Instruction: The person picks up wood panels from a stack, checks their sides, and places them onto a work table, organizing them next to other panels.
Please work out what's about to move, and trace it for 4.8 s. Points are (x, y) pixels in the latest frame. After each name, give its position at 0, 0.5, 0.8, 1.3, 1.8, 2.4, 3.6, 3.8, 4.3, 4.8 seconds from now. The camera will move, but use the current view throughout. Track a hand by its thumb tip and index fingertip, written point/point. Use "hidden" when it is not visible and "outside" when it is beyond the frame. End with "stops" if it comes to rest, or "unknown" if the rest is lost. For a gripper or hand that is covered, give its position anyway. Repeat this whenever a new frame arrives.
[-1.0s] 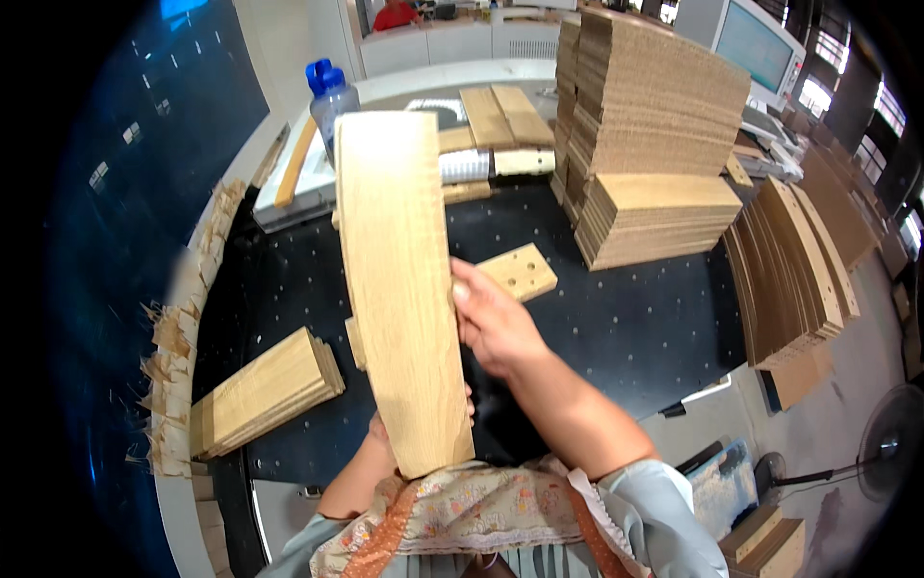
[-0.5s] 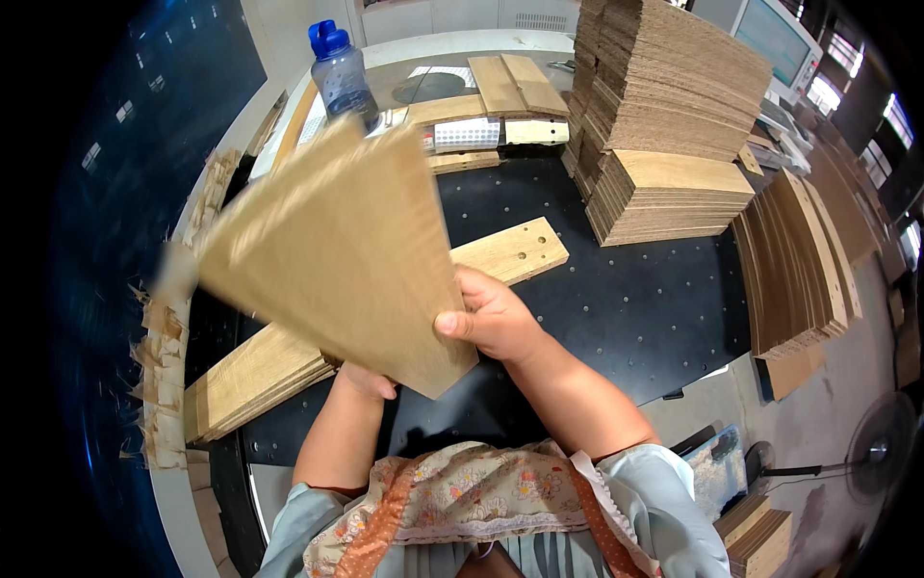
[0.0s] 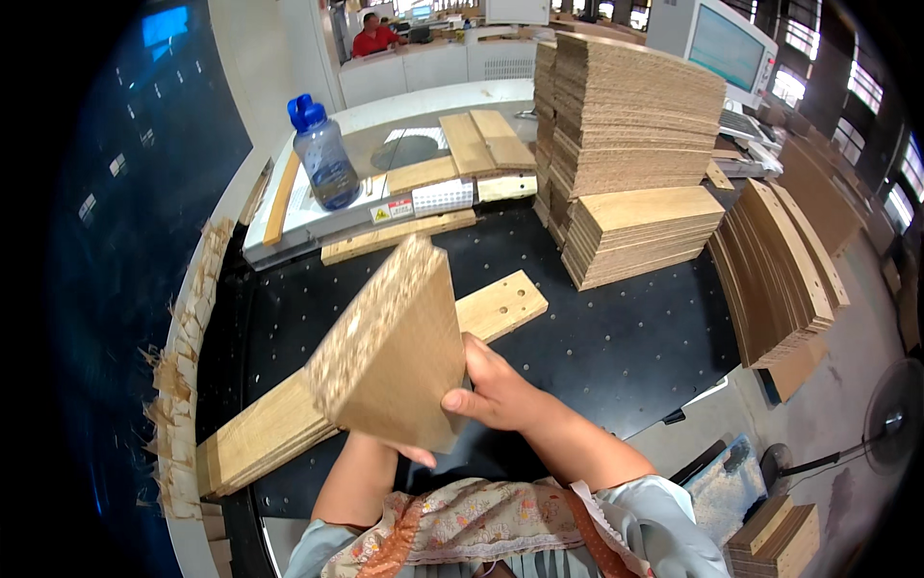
bunch of plain wood panels: (400, 351) (294, 312) (202, 254) (239, 286) (234, 286) (239, 271) (305, 259) (302, 258) (291, 261) (295, 263)
wood panel with drilled holes: (397, 234) (397, 234) (397, 234) (404, 241) (374, 258) (419, 298) (431, 311) stops
left hand: (435, 461)/(442, 382) (388, 461)/(389, 330) (232, 292)/(233, 248) (245, 310)/(262, 289) (247, 312)/(261, 289) (270, 301)/(266, 279) (336, 292)/(326, 291) (328, 256)/(323, 265) (304, 251)/(304, 265) (297, 246)/(299, 258)
right hand: (444, 401)/(435, 333) (394, 388)/(388, 307) (435, 301)/(439, 268) (467, 234)/(482, 216) (391, 287)/(391, 238) (437, 279)/(439, 270) (450, 285)/(461, 279) stops

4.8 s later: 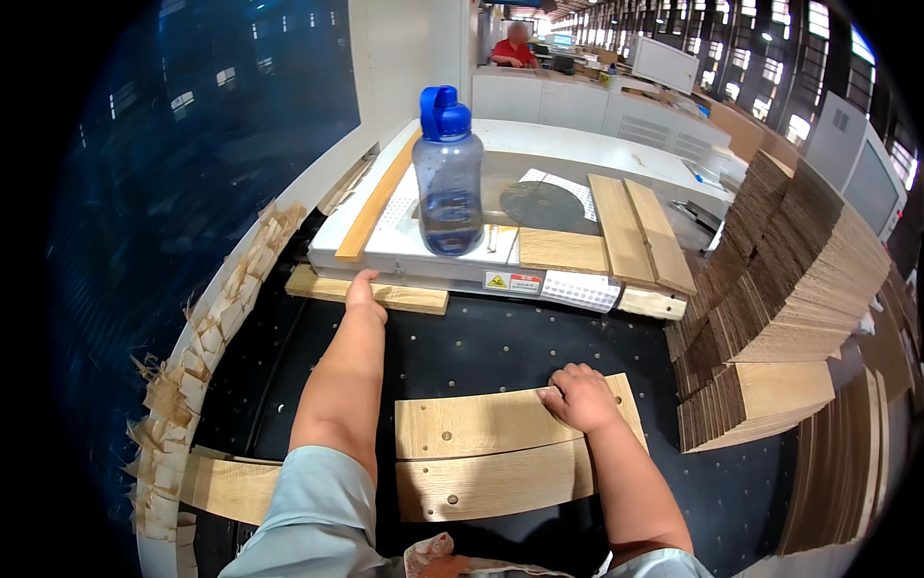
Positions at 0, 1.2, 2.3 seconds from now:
bunch of plain wood panels: (367, 292) (368, 290) (328, 302)
left hand: (376, 268)/(373, 277) (373, 264)/(365, 276) (523, 435)/(499, 393)

